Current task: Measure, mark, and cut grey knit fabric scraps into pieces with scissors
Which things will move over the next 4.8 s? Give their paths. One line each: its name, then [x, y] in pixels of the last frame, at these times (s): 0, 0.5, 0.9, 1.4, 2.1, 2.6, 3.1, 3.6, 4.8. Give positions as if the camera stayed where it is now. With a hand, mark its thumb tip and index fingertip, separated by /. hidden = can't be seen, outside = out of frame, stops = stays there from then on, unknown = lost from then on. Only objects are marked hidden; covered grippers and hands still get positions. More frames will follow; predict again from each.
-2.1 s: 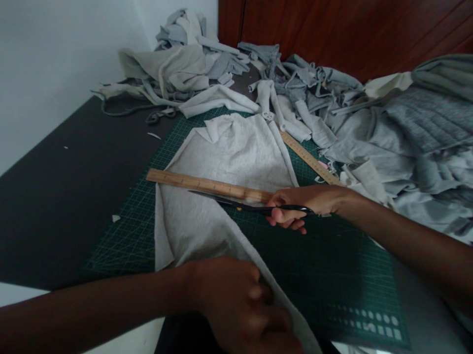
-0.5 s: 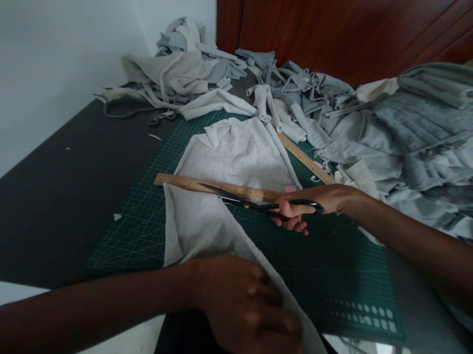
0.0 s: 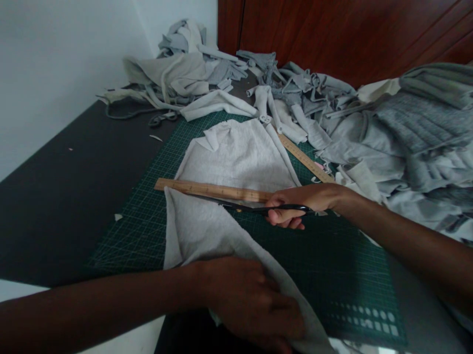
light grey knit fabric panel: [235, 165] [238, 165] [236, 166] [237, 166] [238, 166] [239, 166] [239, 163] [240, 163] [247, 167]
light grey fabric offcut: [218, 244] [234, 258] [232, 260] [230, 261] [226, 263] [224, 262] [221, 262] [218, 261] [216, 257]
left hand: outside/[279, 335] [202, 229]/[201, 239] [194, 236]/[193, 228] [168, 214]/[153, 198] [162, 216]/[144, 195] [168, 207]/[140, 184] [169, 202]/[146, 179] [171, 204]/[136, 172] [181, 193]/[162, 172]
right hand: [267, 223]/[284, 219] [266, 228]/[282, 221] [265, 228]/[283, 221] [266, 231]/[282, 222] [264, 236]/[279, 222] [269, 237]/[280, 223] [262, 232]/[276, 220] [256, 229]/[267, 223] [272, 246]/[275, 236]

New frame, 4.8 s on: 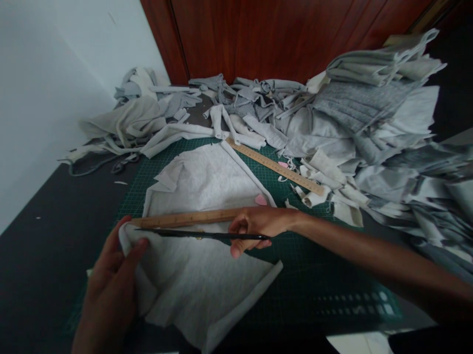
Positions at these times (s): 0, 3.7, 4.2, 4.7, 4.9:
black tailor's scissors: [205, 235] [229, 216] [247, 174] [262, 165] [262, 164]
light grey knit fabric panel: [205, 191] [216, 198] stops
light grey fabric offcut: [198, 285] hidden hidden [160, 241] [186, 177]
right hand: [229, 266]/[243, 251] [251, 243]/[247, 254] [252, 201]/[265, 205] [271, 182]/[276, 181] [271, 181]/[276, 180]

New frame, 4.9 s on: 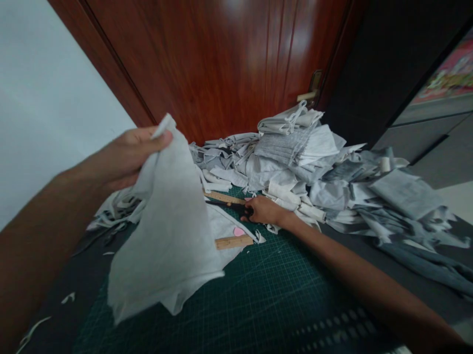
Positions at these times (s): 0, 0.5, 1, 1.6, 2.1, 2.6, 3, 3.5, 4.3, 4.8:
wooden ruler: [223, 243] [223, 243] [223, 243] [197, 250] [198, 251] [198, 250] [193, 250] [188, 248] [192, 250] [193, 249]
light grey fabric offcut: [166, 236] [204, 165] stops
left hand: [156, 135]/[172, 160] [165, 176]/[179, 183] [203, 224]/[206, 209] [217, 244]/[224, 237] [219, 253]/[224, 244] [218, 250]/[221, 246] [214, 245]/[217, 240] [214, 241]/[213, 240] [217, 241]/[215, 241] [224, 244]/[216, 240]
right hand: [243, 219]/[248, 216] [243, 219]/[248, 216] [246, 216]/[247, 213] [247, 215]/[249, 210] [248, 216]/[249, 212] [248, 216]/[249, 212] [249, 218]/[249, 213] [250, 215]/[248, 211] stops

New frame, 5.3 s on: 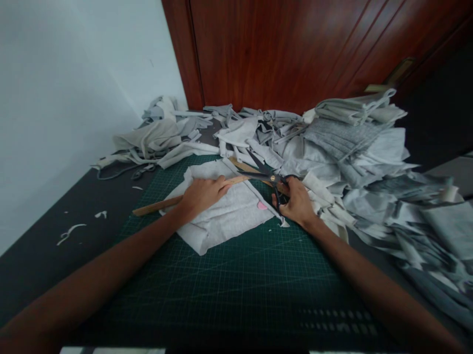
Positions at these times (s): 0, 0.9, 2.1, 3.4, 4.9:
black tailor's scissors: [273, 180] [263, 182] [286, 161] [279, 170] [279, 170]
wooden ruler: [194, 195] [185, 195] [147, 174] [105, 195] [105, 195]
wooden ruler: [251, 170] [251, 170] [251, 170] [251, 170] [330, 184]
light grey knit fabric panel: [218, 208] [218, 208] [218, 208] [214, 203] [208, 220]
left hand: [227, 187]/[220, 182] [225, 185]/[221, 183] [202, 175]/[211, 173] [214, 182]/[221, 171] [220, 219]/[222, 197]
right hand: [274, 195]/[279, 185] [273, 199]/[273, 187] [280, 185]/[291, 171] [279, 188]/[273, 183] [357, 185]/[358, 189]

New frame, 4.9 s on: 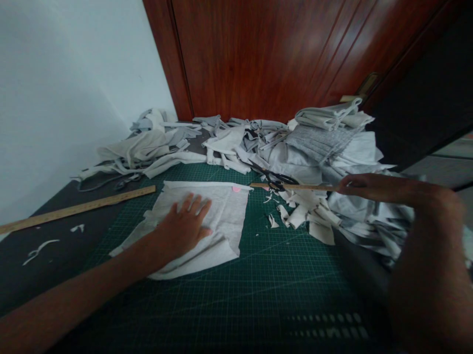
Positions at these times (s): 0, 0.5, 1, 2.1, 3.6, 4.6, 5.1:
wooden ruler: [314, 187] [357, 184] [242, 187] [208, 223] [210, 210] stops
light grey knit fabric panel: [194, 228] [190, 224] [207, 241] [208, 235] stops
pink tailor's chalk: [236, 190] [236, 190] [236, 190] [236, 190] [246, 187] [222, 210] [225, 213]
left hand: [207, 227]/[209, 205] [208, 268]/[217, 261] [234, 262]/[229, 262] [203, 224]/[214, 216] [208, 212]/[212, 209] stops
right hand: [339, 186]/[340, 190] [386, 188]/[405, 193] [304, 193]/[305, 200] [239, 225]/[235, 215] [244, 190]/[241, 187] [219, 214]/[217, 215] [221, 215]/[222, 218]

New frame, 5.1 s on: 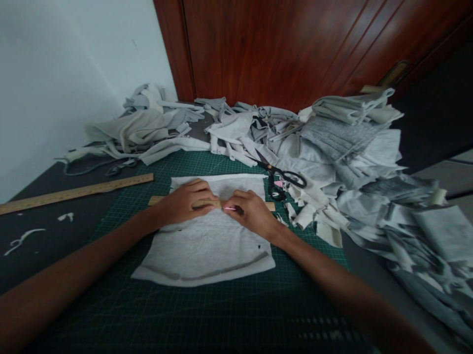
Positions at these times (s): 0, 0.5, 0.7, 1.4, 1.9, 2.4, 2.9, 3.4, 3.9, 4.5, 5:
pink tailor's chalk: [230, 208] [235, 208] [241, 209] [255, 208] [268, 208] [242, 207] [252, 208] [264, 207] [253, 201] [249, 208] [268, 205]
right hand: [225, 210]/[226, 213] [231, 211]/[232, 212] [239, 211]/[238, 212] [255, 211]/[254, 213] [271, 211]/[271, 213] [237, 210]/[236, 210] [253, 210]/[251, 212] [267, 209]/[266, 213] [251, 203]/[250, 204] [249, 209]/[247, 210] [272, 208]/[270, 211]

